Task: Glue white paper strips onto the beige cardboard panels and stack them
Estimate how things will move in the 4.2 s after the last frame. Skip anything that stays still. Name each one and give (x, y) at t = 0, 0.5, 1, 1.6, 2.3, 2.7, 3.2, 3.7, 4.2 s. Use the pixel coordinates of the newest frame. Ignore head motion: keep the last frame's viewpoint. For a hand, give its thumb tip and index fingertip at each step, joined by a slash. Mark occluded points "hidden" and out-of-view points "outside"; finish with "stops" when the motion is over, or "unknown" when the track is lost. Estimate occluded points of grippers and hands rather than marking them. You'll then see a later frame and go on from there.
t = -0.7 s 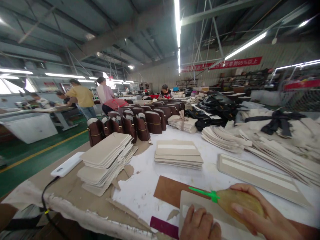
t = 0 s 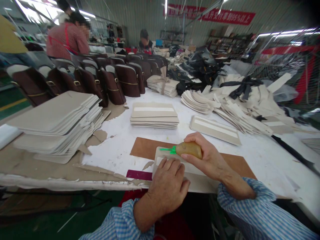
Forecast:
amber glue bottle with green nozzle: (188, 150) (184, 145) (178, 138) (177, 136) (194, 138) (210, 141) (239, 148) (248, 151) (235, 149)
right hand: (183, 154)/(185, 144) (178, 149)/(182, 142) (176, 141)/(177, 136) (175, 139)/(176, 134) (191, 142)/(193, 137) (205, 143)/(209, 142) (233, 151)/(237, 148) (241, 152)/(243, 150) (231, 149)/(233, 146)

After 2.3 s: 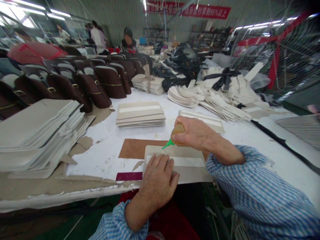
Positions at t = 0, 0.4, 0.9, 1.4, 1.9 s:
amber glue bottle with green nozzle: (178, 133) (194, 134) (219, 136) (228, 138) (216, 138)
right hand: (176, 137)/(177, 132) (189, 137)/(193, 134) (214, 140)/(218, 137) (222, 140)/(224, 137) (213, 139)/(215, 136)

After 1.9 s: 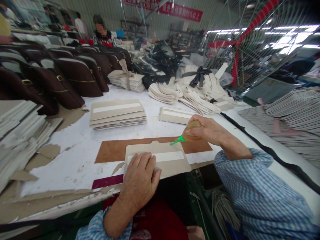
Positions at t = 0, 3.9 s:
amber glue bottle with green nozzle: (192, 131) (226, 130)
right hand: (189, 133)/(191, 130) (221, 131)/(226, 131)

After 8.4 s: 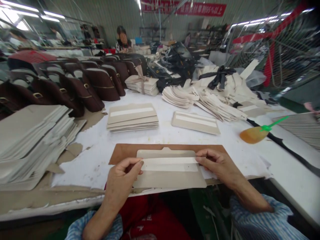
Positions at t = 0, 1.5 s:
white paper strip: (169, 161) (166, 154)
left hand: (141, 162)/(142, 164) (140, 155)/(143, 154)
right hand: (196, 158)/(196, 159) (189, 152)/(190, 152)

